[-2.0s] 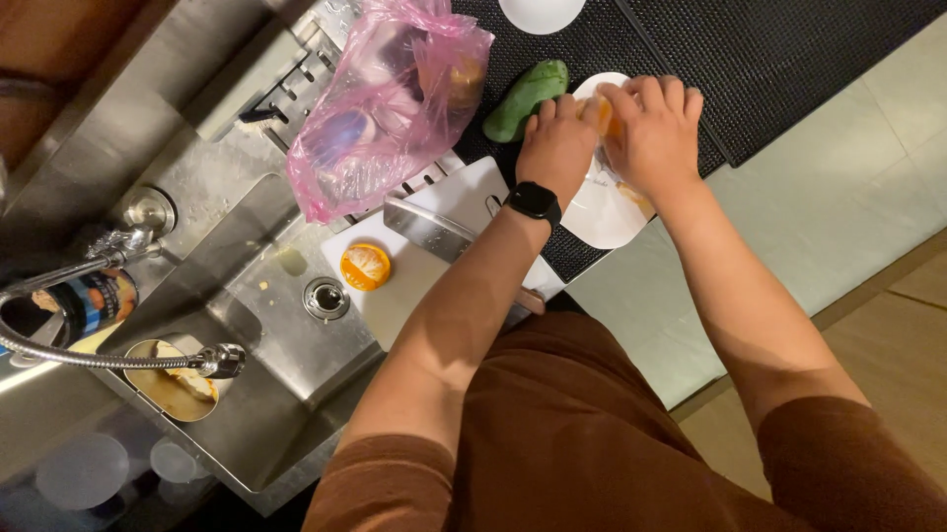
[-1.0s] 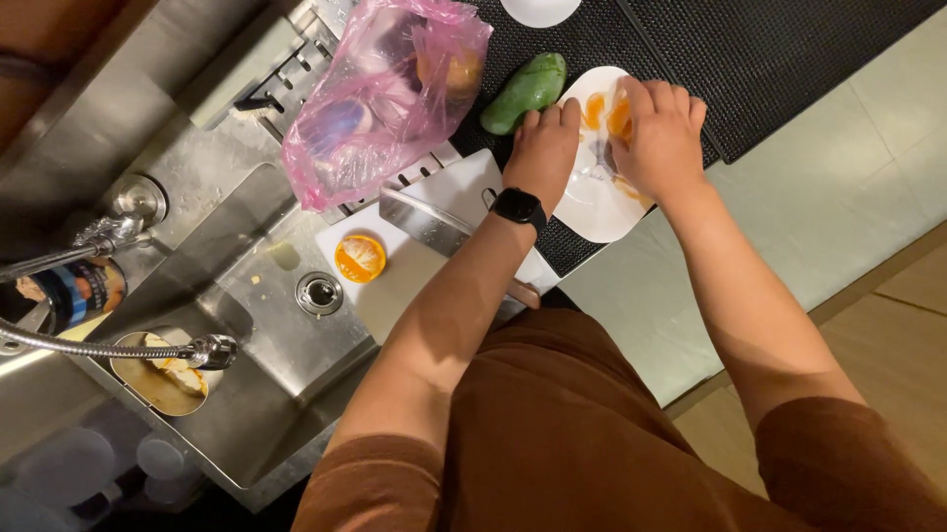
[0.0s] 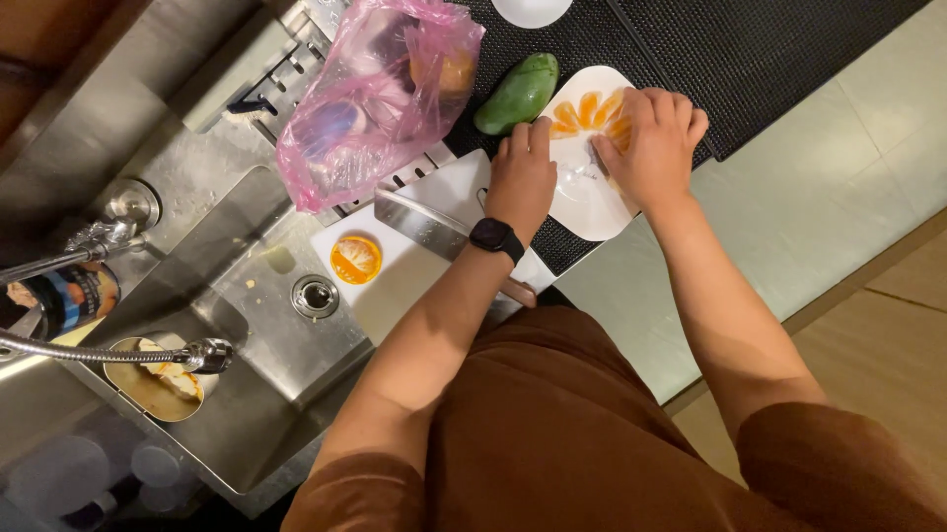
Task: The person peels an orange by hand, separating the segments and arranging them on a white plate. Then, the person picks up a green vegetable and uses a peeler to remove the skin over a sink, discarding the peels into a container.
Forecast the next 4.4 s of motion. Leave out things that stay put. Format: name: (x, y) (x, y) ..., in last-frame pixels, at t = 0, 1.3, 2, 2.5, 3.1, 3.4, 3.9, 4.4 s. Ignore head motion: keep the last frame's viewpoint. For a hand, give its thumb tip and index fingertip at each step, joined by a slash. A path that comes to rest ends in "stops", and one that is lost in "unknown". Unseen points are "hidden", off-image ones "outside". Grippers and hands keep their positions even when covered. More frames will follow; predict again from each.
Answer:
orange segment: hidden (624, 145) (632, 162) (634, 166) (636, 170) (634, 165) stops
left hand: (544, 165)/(547, 125) (524, 213)/(517, 180) (522, 227)/(515, 197) (490, 250)/(482, 232) (495, 248)/(490, 231) stops
right hand: (595, 143)/(627, 96) (608, 146)/(635, 115) (618, 162)/(659, 130) (615, 147)/(651, 119) (618, 166)/(659, 150) (619, 159)/(657, 144) (646, 149)/(659, 142) (657, 179)/(656, 161)

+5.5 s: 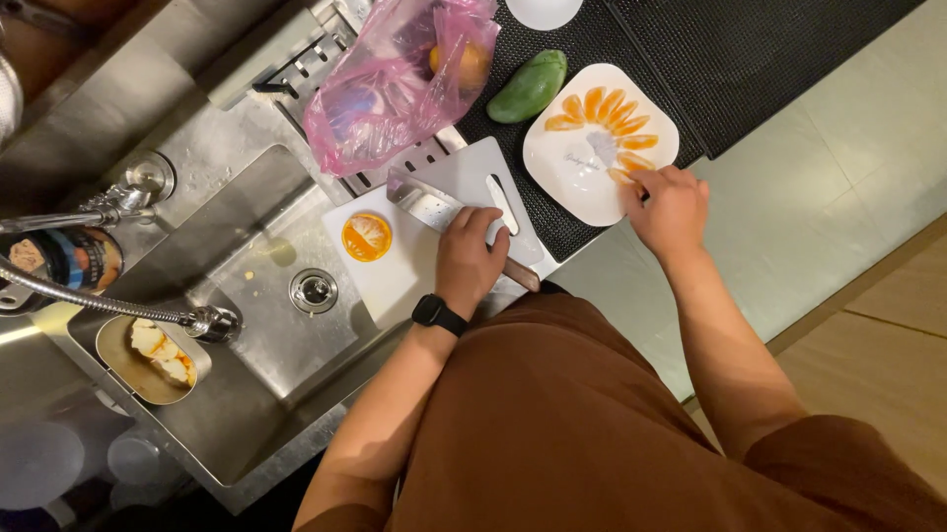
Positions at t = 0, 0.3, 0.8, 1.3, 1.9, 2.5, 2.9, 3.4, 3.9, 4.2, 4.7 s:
white square plate: (601, 145) (601, 145) (601, 145) (603, 145) (622, 135) (575, 165) stops
small orange chunk: hidden hidden hidden hidden hidden hidden hidden (362, 255) (372, 270) (367, 278) (351, 296)
wooden-handled kitchen knife: (436, 211) (436, 211) (436, 211) (436, 211) (436, 211) (436, 211) (440, 223) (431, 227) (365, 258) stops
left hand: (504, 228)/(498, 213) (503, 229)/(497, 215) (500, 230)/(494, 214) (445, 258)/(438, 245) (389, 266)/(336, 236) (372, 264)/(346, 231) (367, 260)/(346, 240) (378, 260)/(356, 246) (364, 268)/(370, 244) (370, 287)/(341, 252) (359, 305)/(330, 272)
right hand: (631, 192)/(632, 180) (636, 188)/(644, 183) (660, 176)/(666, 185) (679, 144)/(673, 146) (696, 117)/(694, 135) (581, 162)/(576, 161) (472, 260)/(469, 250) (464, 270)/(462, 259) (383, 300)/(374, 283) (374, 293)/(377, 286) (361, 310)/(364, 310)

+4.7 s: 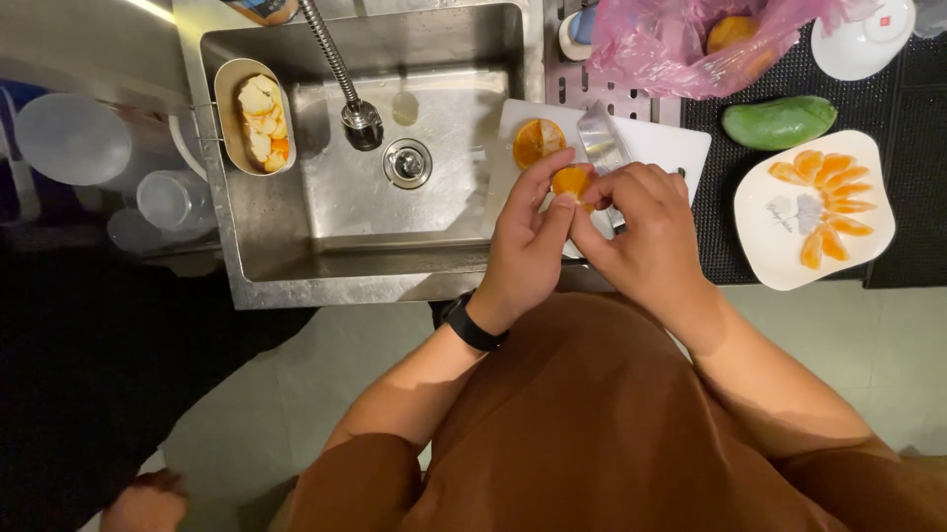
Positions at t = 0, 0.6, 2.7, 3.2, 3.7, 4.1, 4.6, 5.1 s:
green mango: (778, 121) (778, 121) (778, 121) (778, 121) (742, 129) (692, 187) (472, 219) (458, 245)
small orange chunk: (573, 183) (534, 181) hidden hidden hidden hidden hidden hidden
left hand: (564, 196)/(565, 149) (525, 193)/(526, 157) (655, 361)/(737, 407) (512, 238)/(508, 215) (607, 232)/(601, 204) (657, 240)/(689, 145) (497, 240)/(488, 213) (485, 263)/(474, 241)
right hand: (574, 202)/(587, 203) (547, 201)/(551, 207) (690, 130)/(679, 132) (770, 141)/(810, 95) (733, 168)/(758, 117) (673, 224)/(685, 165) outside outside

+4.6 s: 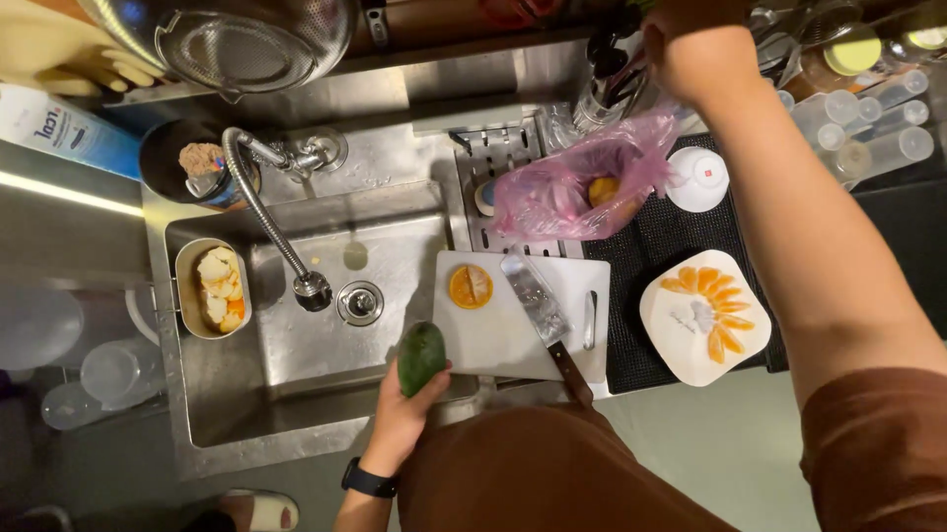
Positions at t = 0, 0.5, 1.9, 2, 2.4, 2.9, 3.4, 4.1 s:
green mango: (422, 358) (409, 380) (380, 380) (353, 397) (228, 445) (189, 430) (15, 495) (26, 437)
pale green peeler: hidden hidden hidden (619, 196) (467, 365) (441, 376) (95, 407) (133, 387)
left hand: (446, 374)/(436, 350) (438, 396)/(426, 376) (386, 383)/(412, 366) (322, 391)/(397, 353) (256, 422)/(285, 385) (229, 372)/(277, 361) (60, 437)/(116, 418) (51, 379)/(121, 382)
right hand: (644, 35)/(648, 42) (639, 61)/(639, 49) unknown

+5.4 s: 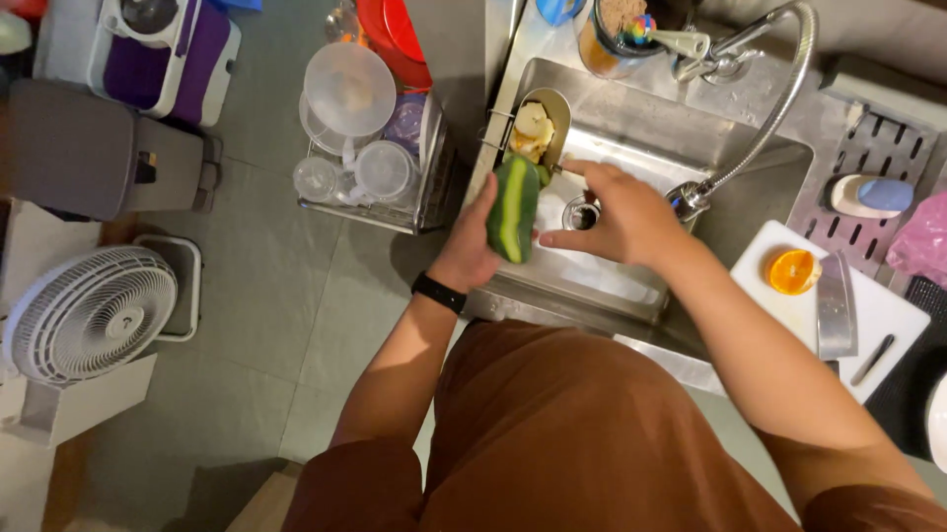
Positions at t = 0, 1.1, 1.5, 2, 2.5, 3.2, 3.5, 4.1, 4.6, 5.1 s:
green mango: (513, 208) (508, 166) (481, 162) (543, 216) (497, 156) (493, 148) (530, 195) (550, 222) (481, 150) (528, 200)
pale green peeler: (561, 171) (545, 203) (551, 208) (564, 176) (548, 230) (553, 217) (582, 180) (582, 195) (535, 230) (555, 166)
left hand: (495, 172)/(526, 184) (485, 130)/(503, 153) (457, 126)/(474, 151) (544, 171)/(544, 201) (476, 122)/(488, 151) (467, 114)/(471, 142) (505, 154)/(534, 164) (556, 180)/(556, 207) (456, 116)/(467, 142) (531, 153)/(531, 178)
right hand: (542, 246)/(564, 170) (547, 214)/(566, 207) (530, 221)/(566, 215) (547, 274)/(583, 189) (543, 250)/(561, 242) (542, 252)/(566, 228) (537, 237)/(579, 176) (559, 277)/(598, 207) (537, 236)/(563, 234) (542, 256)/(570, 175)

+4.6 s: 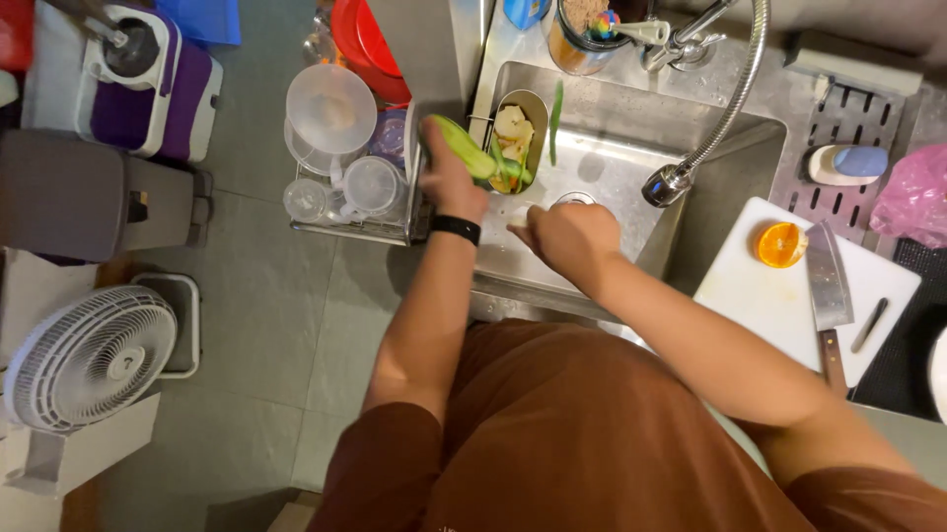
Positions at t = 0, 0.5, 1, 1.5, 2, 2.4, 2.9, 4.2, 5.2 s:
green mango: (460, 149) (510, 194) (488, 185) (523, 219) (467, 164) (501, 178) (513, 186) (504, 200) (512, 204)
pale green peeler: (521, 223) (533, 158) (547, 173) (541, 185) (547, 177) (552, 172) (533, 178) (522, 156) (543, 159)
left hand: (432, 118)/(447, 144) (509, 148)/(512, 173) (463, 140)/(502, 158) (525, 184)/(527, 205) (444, 124)/(469, 148) (489, 134)/(509, 149) (520, 140)/(524, 166) (498, 161)/(505, 176) (499, 160)/(525, 177)
right hand: (522, 229)/(549, 225) (529, 247)/(549, 166) (516, 238)/(547, 169) (526, 247)/(564, 195) (532, 275)/(553, 268) (520, 232)/(556, 171) (517, 248)/(552, 177) (502, 242)/(536, 156) (522, 235)/(553, 153)

